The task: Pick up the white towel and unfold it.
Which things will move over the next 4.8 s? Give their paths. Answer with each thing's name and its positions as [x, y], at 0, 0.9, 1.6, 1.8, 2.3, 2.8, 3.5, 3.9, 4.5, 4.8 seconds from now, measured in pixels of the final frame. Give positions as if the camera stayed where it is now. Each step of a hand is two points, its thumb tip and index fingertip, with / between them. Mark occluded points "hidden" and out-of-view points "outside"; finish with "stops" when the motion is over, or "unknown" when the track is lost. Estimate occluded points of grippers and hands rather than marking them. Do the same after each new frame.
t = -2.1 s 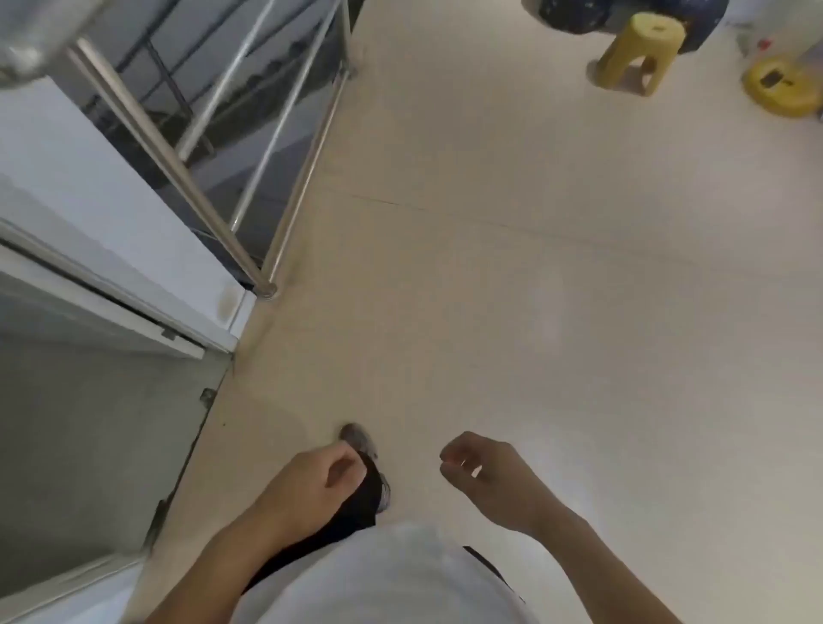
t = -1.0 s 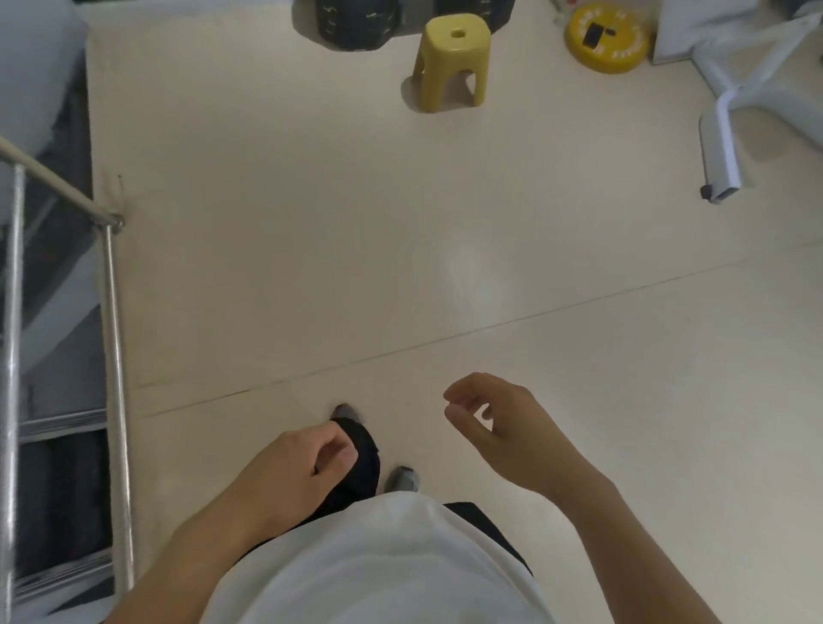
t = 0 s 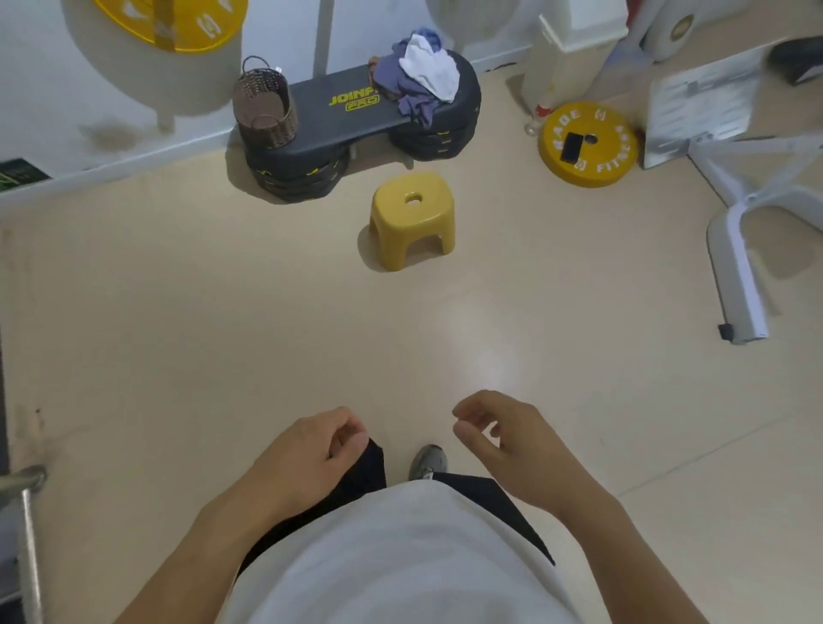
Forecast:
white towel: [430, 68] [430, 68] [430, 68] [430, 68] [430, 68] [427, 63] [386, 36] [377, 60] [356, 55] [345, 82]
left hand: [362, 437]/[365, 443] [369, 32]/[369, 38] outside outside [403, 53]/[397, 47] [414, 63]/[402, 47] [377, 23]/[376, 17] [354, 26]/[353, 22] [343, 30]/[340, 41] [314, 60]/[305, 60]
right hand: [458, 423]/[452, 419] [441, 41]/[438, 48] outside outside [419, 38]/[420, 38] [424, 50]/[424, 46] [392, 34]/[396, 22] [402, 67]/[403, 63] [372, 44]/[378, 45] [378, 74]/[377, 71]

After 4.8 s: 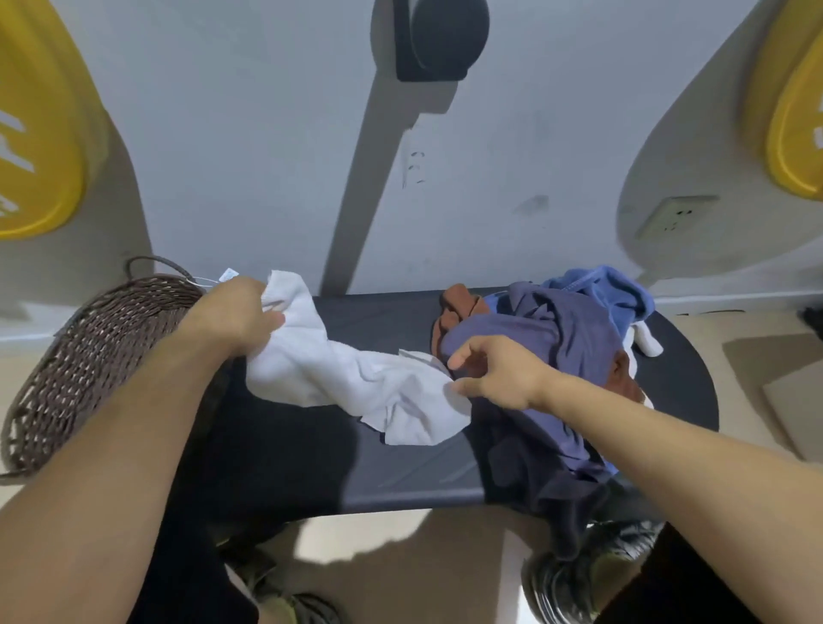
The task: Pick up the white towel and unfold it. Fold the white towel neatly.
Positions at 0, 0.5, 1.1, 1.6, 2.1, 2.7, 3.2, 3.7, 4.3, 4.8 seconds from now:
white towel: [354, 377] [352, 398] [357, 413] [359, 399] [374, 388] [371, 377] [332, 418] [381, 432] [376, 389] [374, 398]
left hand: [278, 314]/[260, 303] [330, 392]/[304, 360] [369, 435]/[345, 435] [407, 364]/[392, 288] [426, 361]/[408, 347] [349, 327]/[328, 323] [343, 416]/[321, 398] [344, 388]/[328, 389] [298, 304]/[300, 297] [328, 358]/[300, 377]
right hand: [452, 385]/[452, 371] [418, 411]/[424, 403] [402, 404]/[421, 413] [412, 332]/[415, 350] [439, 370]/[436, 336] [480, 361]/[474, 367] [331, 430]/[354, 383] [419, 381]/[420, 374] [433, 311]/[438, 316] [403, 372]/[420, 365]

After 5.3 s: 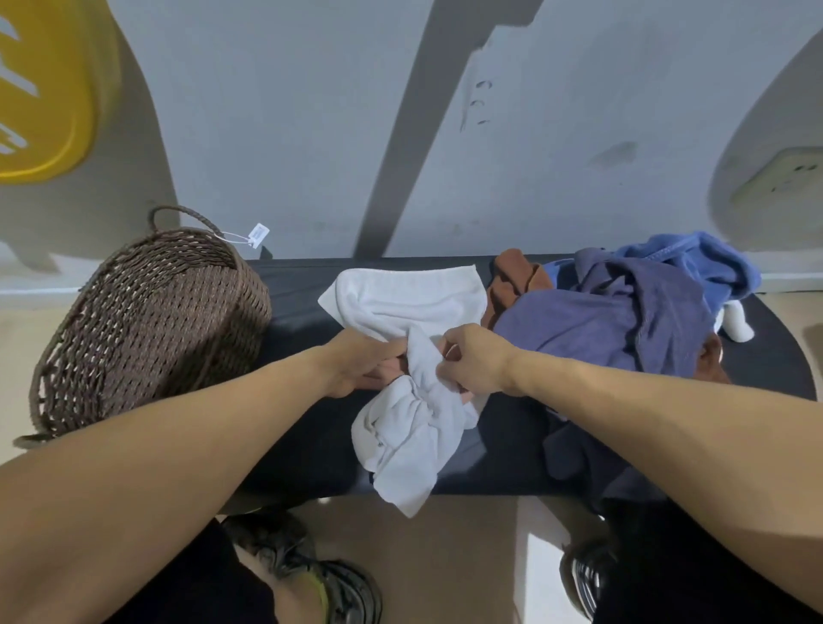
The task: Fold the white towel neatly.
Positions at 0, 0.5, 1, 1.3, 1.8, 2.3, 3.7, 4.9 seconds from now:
white towel: [411, 373] [408, 374] [406, 371] [392, 378] [384, 389] [370, 381] [379, 376] [388, 377]
left hand: [416, 346]/[399, 355] [417, 357]/[407, 361] [392, 338]/[391, 344] [344, 370]/[328, 389] [318, 402]/[294, 405] [293, 419]/[273, 431] [355, 332]/[344, 276] [373, 426]/[359, 424]
right hand: [444, 368]/[444, 369] [419, 363]/[429, 361] [439, 386]/[440, 378] [442, 369]/[443, 364] [328, 290]/[328, 278] [312, 273]/[327, 259] [444, 339]/[456, 280] [484, 336]/[503, 350]

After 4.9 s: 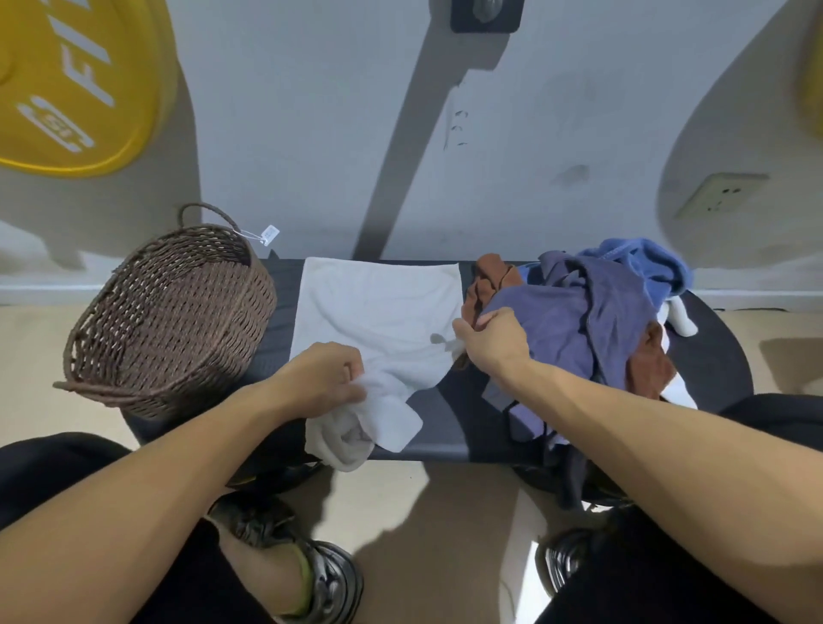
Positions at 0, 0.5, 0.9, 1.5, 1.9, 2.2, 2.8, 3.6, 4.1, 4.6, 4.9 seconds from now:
white towel: [375, 347] [376, 346] [370, 345] [355, 341] [378, 356] [378, 361] [383, 349] [376, 356] [378, 375] [365, 373] [361, 369]
left hand: [361, 391]/[348, 385] [374, 413]/[370, 383] [371, 384]/[364, 386] [319, 320]/[325, 333] [338, 453]/[360, 433] [316, 396]/[304, 401] [324, 382]/[294, 382] [290, 422]/[284, 414] [301, 462]/[285, 469] [302, 463]/[278, 477] [298, 438]/[292, 445]
right hand: [459, 318]/[476, 331] [395, 410]/[400, 396] [353, 414]/[373, 388] [374, 252]/[381, 288] [415, 295]/[425, 303] [484, 334]/[485, 356] [442, 373]/[470, 373] [486, 426]/[499, 423] [370, 362]/[375, 363] [311, 336]/[315, 335] [317, 282]/[323, 282]

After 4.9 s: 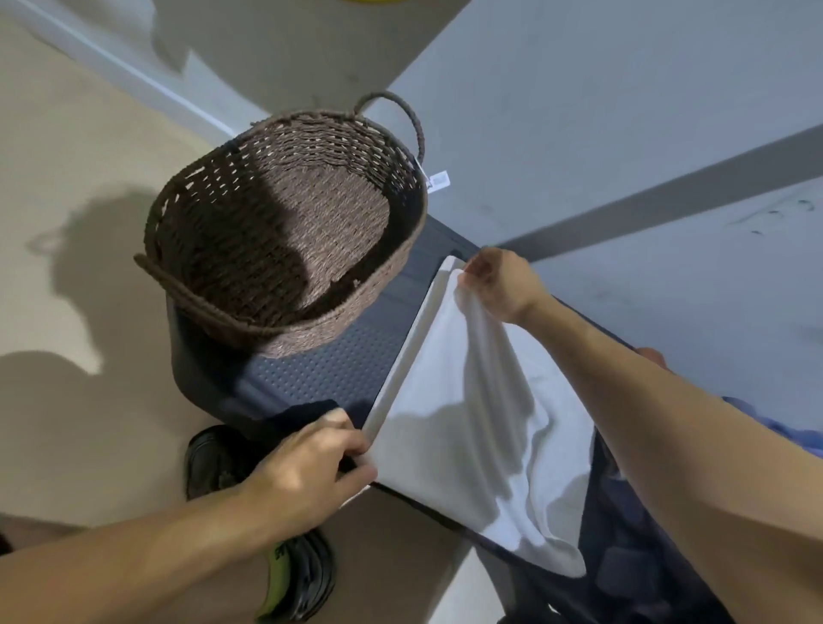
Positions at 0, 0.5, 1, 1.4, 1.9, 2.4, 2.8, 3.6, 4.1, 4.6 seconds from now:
white towel: [478, 418] [474, 413] [463, 408] [470, 401] [448, 396] [468, 384] [489, 421] [476, 433] [468, 429] [462, 426]
left hand: [376, 464]/[363, 464] [370, 433]/[365, 430] [343, 416]/[328, 403] [347, 420]/[342, 409] [322, 386]/[295, 406] [342, 402]/[308, 413] [344, 436]/[331, 429] [455, 341]/[459, 319] [446, 320]/[447, 296] [444, 290]/[446, 287]
right hand: [463, 274]/[469, 278] [464, 259]/[466, 265] [452, 256]/[462, 262] [447, 263]/[455, 258] [447, 245]/[455, 237] [503, 535]/[527, 517] [556, 551]/[575, 564] [555, 438]/[577, 439] [606, 365]/[611, 379] [588, 365]/[601, 365]

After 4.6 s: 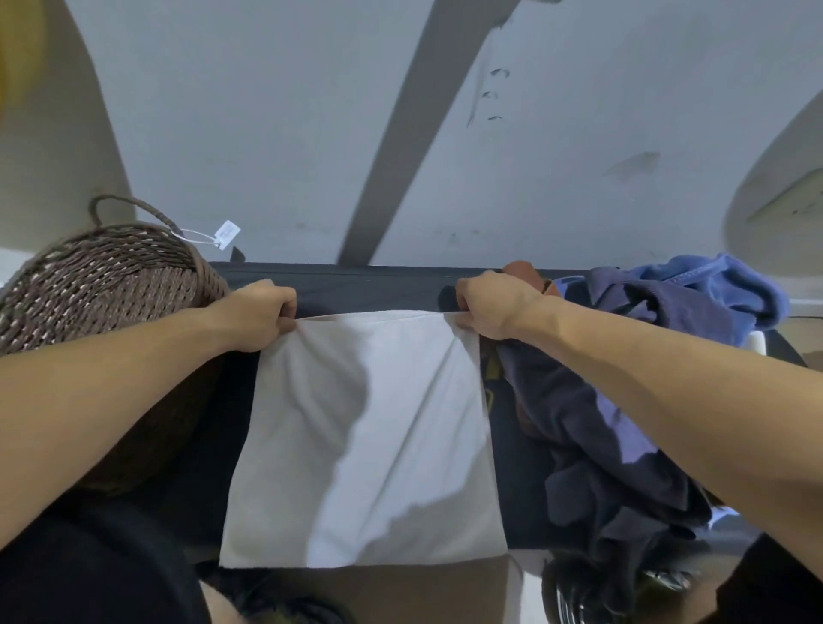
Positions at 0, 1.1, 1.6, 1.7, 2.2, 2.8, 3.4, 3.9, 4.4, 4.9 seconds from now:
white towel: [369, 437] [363, 424] [363, 411] [363, 411] [365, 404] [372, 423] [378, 430] [375, 417] [361, 483] [367, 466]
left hand: [292, 323]/[285, 321] [281, 301]/[278, 315] [278, 290]/[279, 288] [290, 289]/[288, 278] [352, 326]/[353, 286] [373, 497]/[357, 470] [277, 560]/[282, 509] [262, 492]/[264, 501] [240, 509]/[219, 533] [258, 473]/[230, 499]
right hand: [459, 311]/[471, 305] [452, 304]/[465, 309] [455, 285]/[485, 300] [459, 281]/[485, 300] [460, 432]/[473, 429] [493, 473]/[514, 502] [428, 587]/[421, 517] [434, 529]/[441, 488] [457, 480]/[493, 492] [476, 473]/[476, 462]

